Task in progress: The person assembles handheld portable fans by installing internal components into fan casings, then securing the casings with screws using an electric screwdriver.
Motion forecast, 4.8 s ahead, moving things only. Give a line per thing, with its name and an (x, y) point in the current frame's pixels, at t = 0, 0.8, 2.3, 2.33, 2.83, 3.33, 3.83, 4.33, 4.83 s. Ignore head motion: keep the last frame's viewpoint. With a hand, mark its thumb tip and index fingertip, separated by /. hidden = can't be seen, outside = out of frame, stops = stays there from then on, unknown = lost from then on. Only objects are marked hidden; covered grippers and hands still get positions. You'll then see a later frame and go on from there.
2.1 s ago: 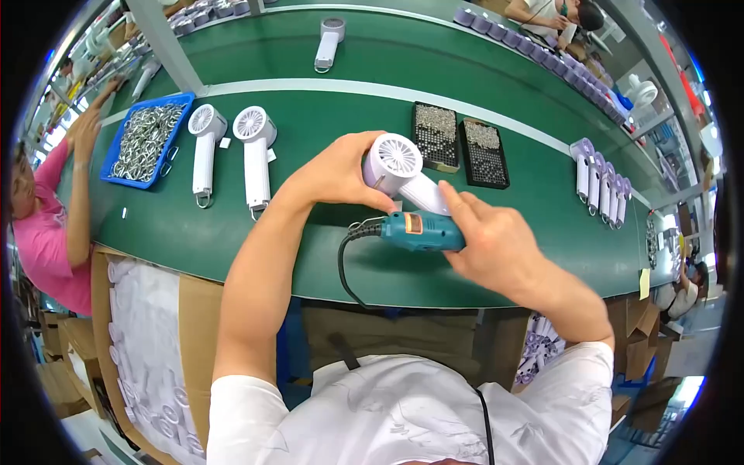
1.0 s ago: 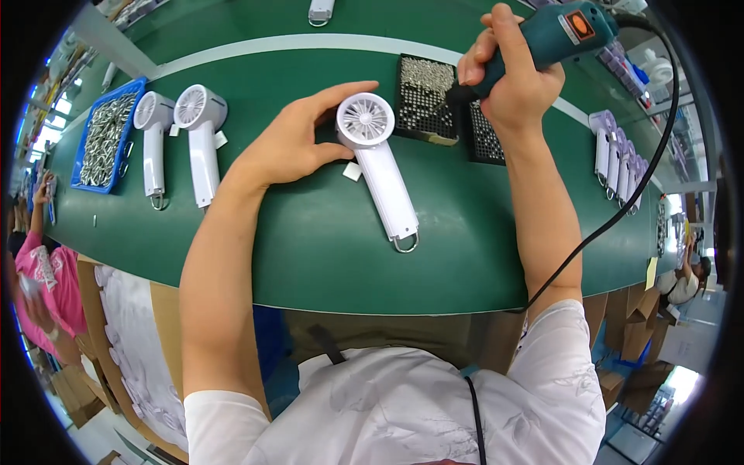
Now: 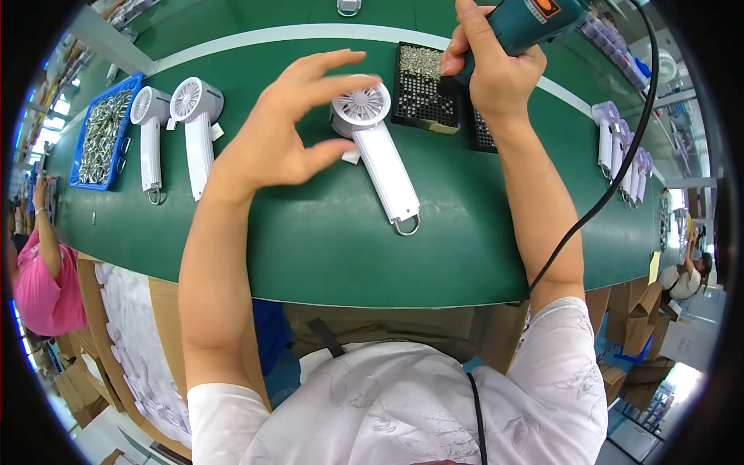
teal electric screwdriver: (517, 29) (576, 178) (557, 130) (514, 120) (440, 173) (449, 184) (591, 60) (545, 44) (541, 49)
white and lilac handheld fan: (378, 152) (391, 153) (388, 156) (385, 155) (387, 149) (392, 176) (394, 190) (401, 199) (403, 197)
left hand: (352, 152)/(376, 83) (383, 199)/(414, 165) (378, 184)/(426, 138) (375, 174)/(414, 120) (355, 101)/(353, 59) (355, 175)/(387, 102) (370, 175)/(394, 107) (383, 182)/(398, 117) (385, 184)/(400, 118)
right hand: (464, 3)/(463, 24) (548, 132)/(526, 135) (470, 140)/(480, 123) (448, 164)/(465, 137) (422, 211)/(431, 179) (423, 210)/(436, 211) (574, 21)/(547, 29) (515, 7)/(497, 25) (508, 10)/(496, 29)

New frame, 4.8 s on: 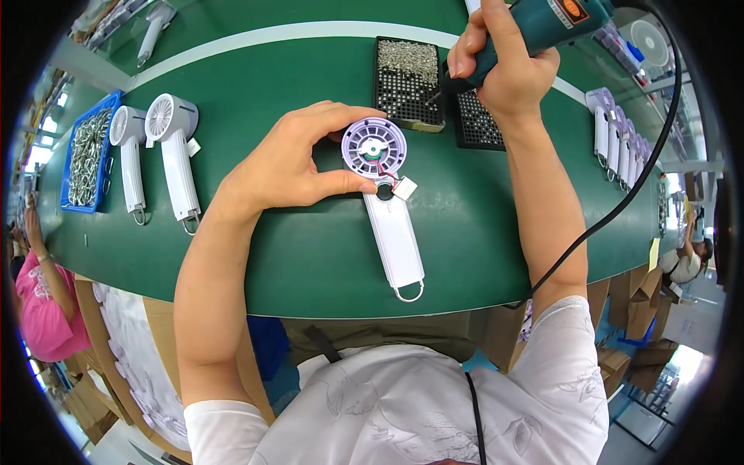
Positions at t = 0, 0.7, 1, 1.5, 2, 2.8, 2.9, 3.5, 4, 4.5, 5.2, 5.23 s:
teal electric screwdriver: (529, 35) (556, 38) (534, 61) (508, 56) (444, 64) (595, 98) (593, 97) (584, 90) (610, 98) (564, 82) (460, 22) (460, 22)
white and lilac handheld fan: (387, 203) (401, 204) (403, 208) (407, 206) (400, 210) (404, 207) (405, 208) (404, 207) (418, 207) stops
left hand: (368, 191)/(379, 119) (386, 189)/(395, 118) (387, 191)/(393, 122) (387, 190)/(393, 131) (383, 187)/(373, 151) (387, 190)/(392, 123) (388, 190)/(393, 123) (384, 190)/(395, 122) (401, 190)/(407, 125) (401, 192)/(409, 128) (400, 192)/(391, 129) (400, 191)/(390, 130)
right hand: outside/(477, 16) outside (585, 26)/(550, 55) (427, 28)/(398, 48) (346, 95)/(351, 88) (572, 63)/(553, 66) (569, 63)/(550, 67) (546, 59)/(539, 64) (619, 50)/(564, 24) (516, 23)/(490, 21) (368, 25)/(383, 58) (367, 29)/(381, 60)

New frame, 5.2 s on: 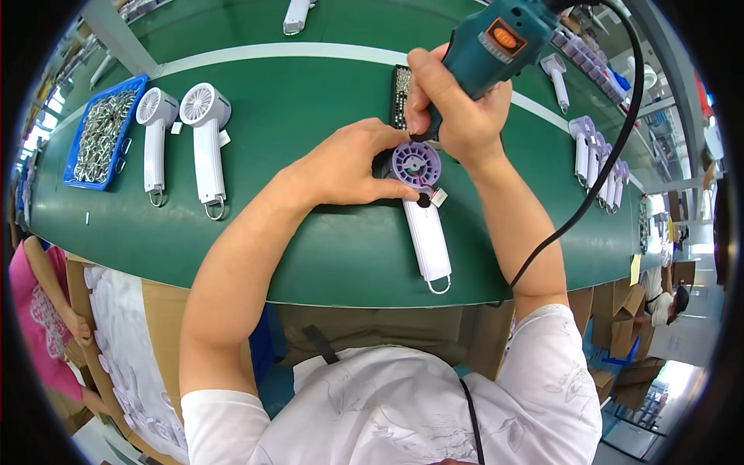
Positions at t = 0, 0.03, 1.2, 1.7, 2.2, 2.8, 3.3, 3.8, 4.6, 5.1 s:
teal electric screwdriver: (477, 64) (476, 64) (530, 90) (508, 72) (566, 101) (553, 111) (531, 117) (439, 243) (566, 150) (613, 153)
white and lilac handheld fan: (424, 213) (424, 213) hidden (419, 213) (420, 213) (421, 214) (425, 210) (433, 199) (573, 136) (572, 146)
white and lilac handheld fan: (298, 13) (298, 13) (298, 13) (298, 13) (298, 13) (298, 13) (298, 13) (298, 13) (421, 22) (415, 10)
right hand: (413, 58)/(418, 84) (413, 61)/(417, 85) (505, 59)/(493, 65) (466, 49)/(463, 61) (554, 64)/(529, 62) (516, 85)/(494, 87) (472, 102)/(466, 110) (438, 259)/(464, 227) (561, 161)/(575, 169) (584, 138)/(592, 135)

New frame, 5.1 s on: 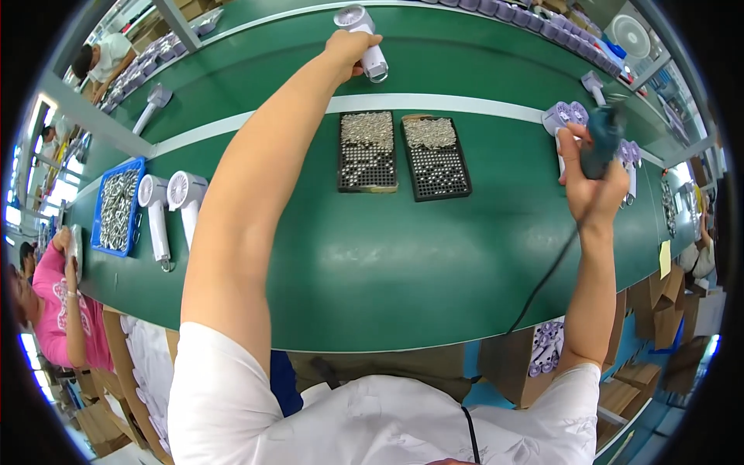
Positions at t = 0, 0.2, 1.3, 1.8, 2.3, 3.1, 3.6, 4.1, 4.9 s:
teal electric screwdriver: (600, 145) (586, 138) (459, 91) (458, 97) (458, 96) (457, 99) (365, 207) (360, 206) (496, 102)
white and lilac handheld fan: (365, 42) (307, 64) (298, 191) (299, 195) (300, 194) (299, 201) (294, 206) (290, 207) (292, 191)
left hand: (380, 39)/(369, 46) (338, 65)/(325, 81) (330, 205)/(309, 215) (336, 205)/(316, 216) (336, 206)/(316, 215) (340, 208)/(318, 221) (340, 210)/(319, 225) (338, 213)/(321, 225) (311, 217)/(279, 202)
right hand: (560, 136)/(571, 129) (543, 105)/(531, 105) (425, 67)/(412, 78) (413, 82)/(405, 90) (418, 78)/(407, 90) (425, 69)/(411, 82) (330, 189)/(325, 196) (311, 201)/(317, 213) (466, 65)/(429, 67)

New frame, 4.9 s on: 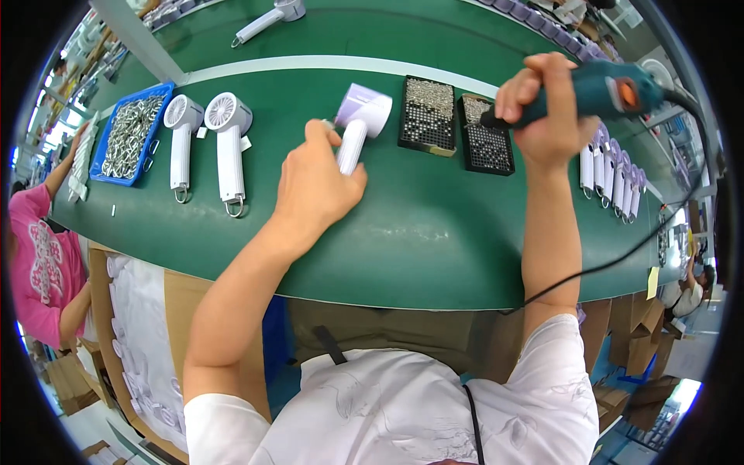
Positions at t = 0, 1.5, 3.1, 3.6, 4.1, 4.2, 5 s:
teal electric screwdriver: (572, 95) (531, 86) (534, 100) (534, 105) (496, 74) (475, 70) (414, 80)
white and lilac handheld fan: (357, 131) (380, 195) (382, 206) (382, 206) (386, 206) (389, 208) (390, 212)
left hand: (360, 166)/(329, 145) (360, 178)/(380, 124) (398, 148)/(400, 137) (396, 152)/(401, 137) (373, 192)/(394, 134) (374, 191)/(395, 138) (376, 186)/(376, 158)
right hand: (557, 63)/(527, 55) (502, 60)/(492, 69) (564, 60)/(521, 63) (558, 69)/(506, 63) (530, 40)/(487, 58) (473, 20)/(430, 43) (342, 90)/(351, 101)

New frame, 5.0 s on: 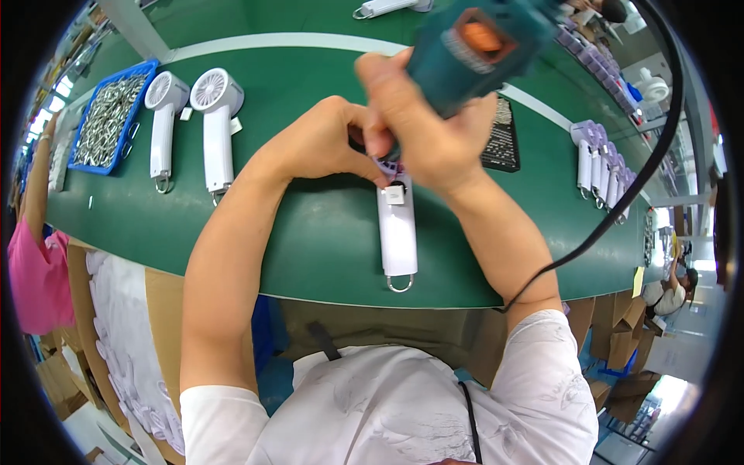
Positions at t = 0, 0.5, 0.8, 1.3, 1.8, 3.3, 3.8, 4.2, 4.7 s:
teal electric screwdriver: (453, 70) (590, 117) (612, 141) (588, 130) (585, 129) (553, 104) (560, 84) (533, 76) (527, 79)
white and lilac handheld fan: (395, 207) (395, 207) (410, 215) (413, 219) (414, 217) (428, 220) stops
left hand: (381, 178)/(382, 148) (378, 188)/(398, 139) (394, 202)/(415, 141) (394, 205)/(420, 142) (394, 204)/(420, 141) (421, 205)/(432, 153) (421, 207)/(432, 155) stops
right hand: (370, 71)/(376, 84) (520, 89)/(487, 78) (599, 109)/(587, 108) (565, 104)/(551, 105) (557, 105)/(548, 107) (509, 78)/(490, 80) (520, 61)/(487, 61) (492, 52)/(477, 55) (486, 52)/(481, 61)

